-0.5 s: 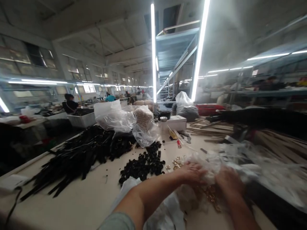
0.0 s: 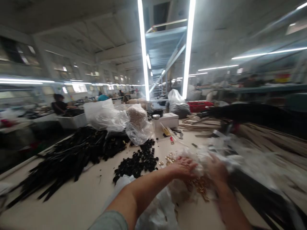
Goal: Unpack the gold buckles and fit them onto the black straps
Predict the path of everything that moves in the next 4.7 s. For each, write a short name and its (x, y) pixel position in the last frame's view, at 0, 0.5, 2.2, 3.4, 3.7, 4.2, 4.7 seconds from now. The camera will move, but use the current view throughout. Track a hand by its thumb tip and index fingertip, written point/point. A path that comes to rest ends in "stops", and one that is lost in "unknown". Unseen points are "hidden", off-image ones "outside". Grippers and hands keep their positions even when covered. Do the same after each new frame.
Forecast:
white wrapping sheet: (204, 161) (196, 150) (190, 149) (181, 154) (183, 154) (191, 156) (191, 158)
left hand: (199, 179)/(199, 165) (189, 149)/(195, 143) unknown
right hand: (210, 158)/(210, 155) (202, 152)/(200, 145) (196, 157)/(193, 151) (186, 159)/(185, 146) (181, 159)/(187, 147) (193, 152)/(191, 153) (193, 153)/(192, 153)

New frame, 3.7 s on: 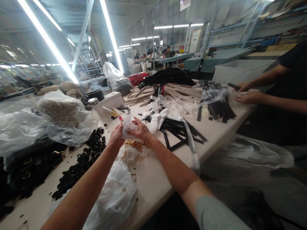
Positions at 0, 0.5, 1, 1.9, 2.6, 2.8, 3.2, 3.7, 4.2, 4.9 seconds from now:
white wrapping sheet: (129, 128) (134, 127) (135, 128) (131, 123) (131, 113) (129, 106) (131, 111) (130, 110) (135, 116) (135, 132)
left hand: (126, 121)/(126, 122) (131, 127)/(128, 122) (130, 121)/(130, 121) (128, 106)/(128, 112) (127, 94)/(128, 103) (123, 90)/(125, 98) (122, 90)/(124, 97) (118, 92)/(122, 96) (126, 100)/(130, 105) (127, 106)/(126, 107)
right hand: (128, 133)/(131, 119) (134, 122)/(135, 123) (135, 123)/(135, 123) (135, 123)/(137, 119) (137, 128)/(139, 115) (140, 127)/(139, 115) (143, 126)/(139, 116) (144, 122)/(138, 118) (138, 120)/(139, 114) (139, 121)/(135, 118)

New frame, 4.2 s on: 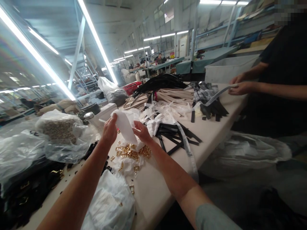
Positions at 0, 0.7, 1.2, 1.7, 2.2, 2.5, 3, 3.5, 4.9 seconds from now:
white wrapping sheet: (127, 126) (128, 142) (124, 149) (103, 138) (73, 184) (70, 222) (71, 219) (77, 224) (86, 225)
left hand: (115, 113)/(120, 116) (117, 118)/(118, 119) (124, 135)/(122, 134) (83, 131)/(82, 133) (50, 178)/(53, 176) (42, 216)/(48, 210) (55, 225)/(60, 217) outside/(23, 224) (83, 224)/(74, 207)
right hand: (131, 129)/(132, 123) (132, 130)/(129, 128) (136, 130)/(129, 131) (141, 127)/(138, 129) (128, 147)/(121, 146) (123, 149)/(116, 142) outside outside outside/(99, 203)

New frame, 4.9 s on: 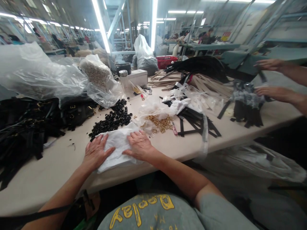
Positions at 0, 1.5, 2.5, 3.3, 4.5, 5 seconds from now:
white wrapping sheet: (119, 147) (134, 141) stops
white wrapping sheet: (176, 107) (176, 107) (176, 107) (174, 103) (150, 111) (145, 110)
left hand: (112, 147)/(106, 136) (139, 113)/(139, 115) (147, 111)/(147, 114) (147, 111)/(148, 115) (147, 110)/(148, 111) (145, 109)/(143, 109)
right hand: (120, 154)/(127, 140) (144, 115)/(148, 109) (160, 105)/(157, 102) (165, 101)/(166, 101) (152, 104)/(151, 102) (142, 119)/(144, 105)

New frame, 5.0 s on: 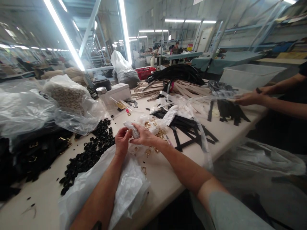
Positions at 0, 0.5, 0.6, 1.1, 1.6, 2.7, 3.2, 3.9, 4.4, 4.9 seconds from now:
white wrapping sheet: (132, 130) (133, 129) (134, 128) (133, 128) (135, 126) (144, 112) (139, 111) (126, 105) (64, 210) outside
left hand: (131, 130)/(129, 130) (131, 130)/(130, 129) (132, 131)/(131, 129) (132, 131)/(130, 123) (133, 124)/(128, 122) (133, 97)/(132, 103) unknown
right hand: (130, 143)/(130, 124) (135, 137)/(132, 121) (135, 137)/(133, 121) (134, 136)/(131, 122) (130, 136)/(132, 119) (141, 125)/(139, 123) (144, 124)/(142, 118) (149, 114)/(145, 111) (116, 159)/(112, 148) (117, 181)/(98, 174)

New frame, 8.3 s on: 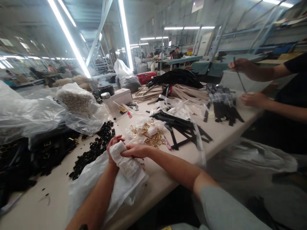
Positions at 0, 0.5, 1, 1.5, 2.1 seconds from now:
white wrapped buckle packet: (124, 158) (127, 148) (135, 133) (136, 130) (138, 131)
left hand: (116, 137)/(121, 138) (114, 122)/(117, 122) (132, 128)/(130, 127) (135, 131)/(131, 125) (138, 133)/(139, 130)
right hand: (120, 157)/(120, 156) (125, 147)/(124, 146) (136, 131)/(134, 130) (135, 129)/(135, 127) (140, 123)/(141, 124)

